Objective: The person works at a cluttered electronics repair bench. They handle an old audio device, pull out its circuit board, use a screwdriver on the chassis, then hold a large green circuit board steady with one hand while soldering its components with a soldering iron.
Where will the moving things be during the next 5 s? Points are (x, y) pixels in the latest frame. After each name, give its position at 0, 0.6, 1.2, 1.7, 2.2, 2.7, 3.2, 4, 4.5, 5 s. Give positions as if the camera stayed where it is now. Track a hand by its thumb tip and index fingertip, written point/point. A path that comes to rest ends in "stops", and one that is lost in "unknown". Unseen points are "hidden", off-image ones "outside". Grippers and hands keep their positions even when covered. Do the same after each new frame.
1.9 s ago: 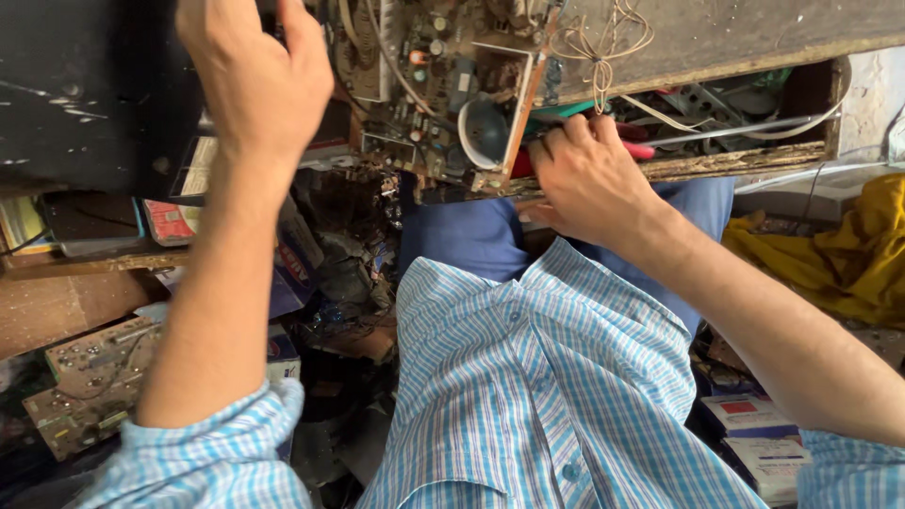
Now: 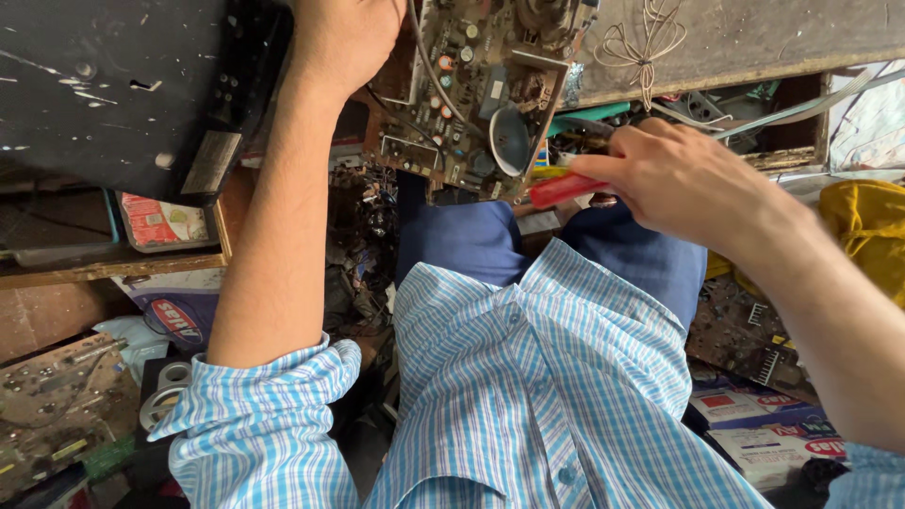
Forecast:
large green and brown circuit board: hidden (486, 78) (483, 52) (484, 52) (475, 51) (474, 46) (466, 40) (448, 35) (441, 35) (437, 32)
long red-handled screwdriver: (658, 165) (718, 155) (769, 146) (668, 103) (658, 93) (645, 80) (630, 72) stops

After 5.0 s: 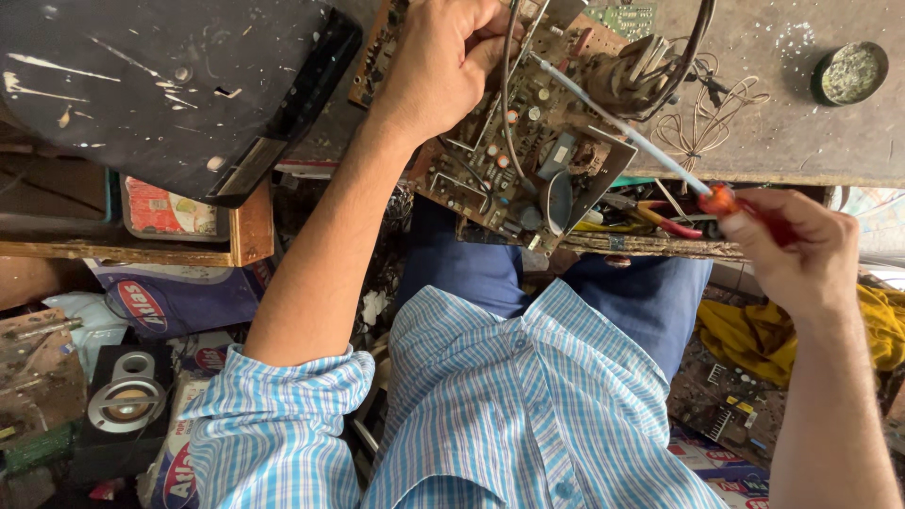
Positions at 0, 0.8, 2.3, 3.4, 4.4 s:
long red-handled screwdriver: (672, 165) (664, 164) (666, 158) (680, 164) (785, 270)
left hand: (507, 41)/(500, 38) (506, 42)/(511, 35) (475, 39)/(498, 46) (468, 58)/(486, 71) (393, 140)/(386, 130)
right hand: (729, 224)/(737, 202) (726, 228)/(745, 208) (730, 218)/(749, 184) (761, 193)/(729, 216) (792, 301)/(790, 273)

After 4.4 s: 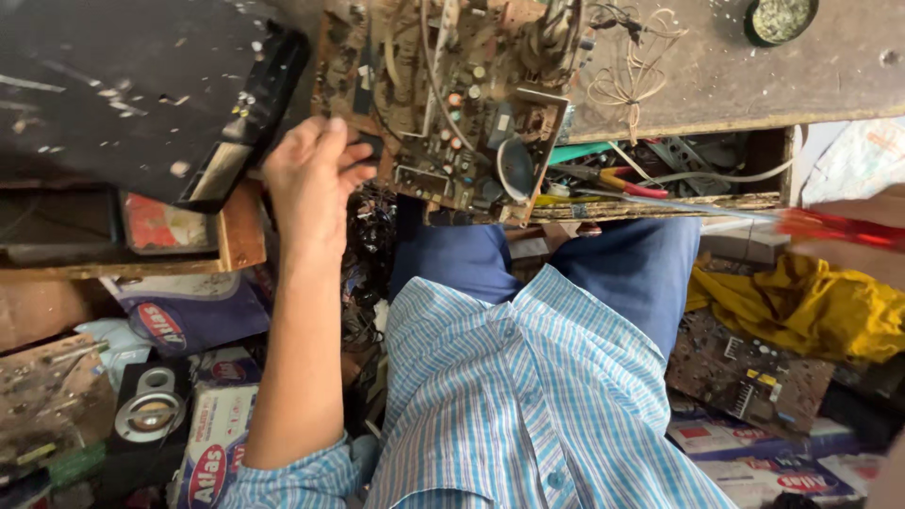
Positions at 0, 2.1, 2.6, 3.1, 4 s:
large green and brown circuit board: (452, 92) hidden outside (508, 43) (496, 130)
long red-handled screwdriver: (764, 218) (626, 170) stops

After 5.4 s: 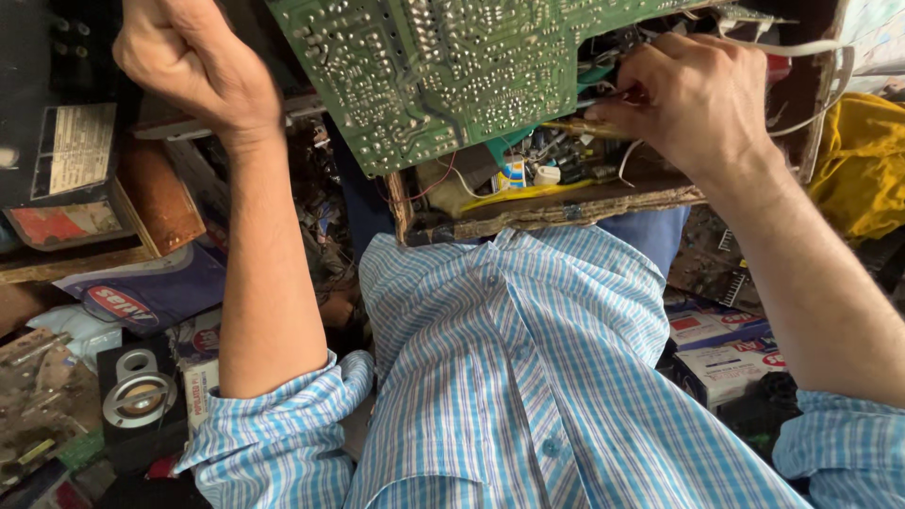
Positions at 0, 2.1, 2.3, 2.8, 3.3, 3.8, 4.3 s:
small thin screwdriver: hidden (637, 118) (750, 49) outside outside outside outside
right hand: (597, 111)/(638, 91) (676, 94)/(664, 107) (826, 23)/(807, 18) outside outside outside outside

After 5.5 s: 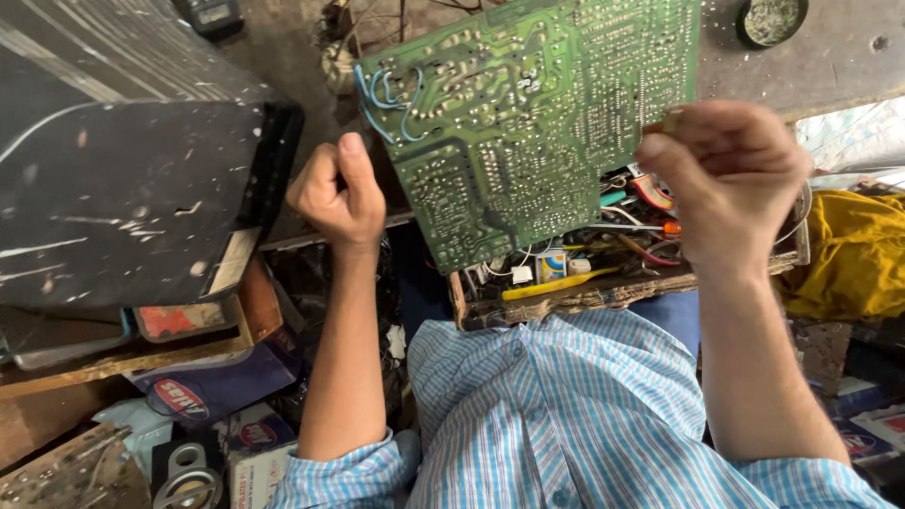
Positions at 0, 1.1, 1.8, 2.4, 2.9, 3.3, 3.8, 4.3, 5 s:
small thin screwdriver: (667, 122) (569, 123) (566, 131) (544, 127) (562, 139) (563, 138) (550, 130) (548, 137) hidden
right hand: (659, 134)/(679, 123) (575, 133)/(576, 125) (570, 142)/(574, 132) (548, 137)/(551, 130) (564, 142)/(566, 138) (568, 145)/(571, 139) (554, 137)/(556, 130) (554, 148)/(556, 138) (599, 302)/(605, 286)

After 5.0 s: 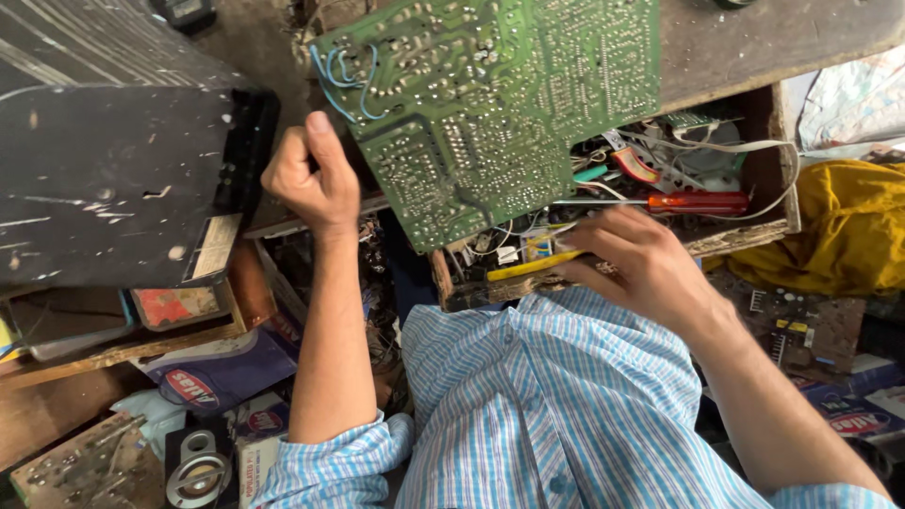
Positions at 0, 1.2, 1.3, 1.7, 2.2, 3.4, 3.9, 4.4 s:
yellow-handled soldering iron: hidden hidden hidden (677, 204) hidden outside (899, 77) (901, 63)
wooden tool drawer: (608, 209) (657, 136) stops
left hand: (312, 114)/(320, 155) (305, 118)/(321, 157) stops
right hand: (572, 274)/(578, 258) (495, 121)/(484, 130) (498, 113)/(480, 128) (695, 187)/(650, 186) outside outside outside outside

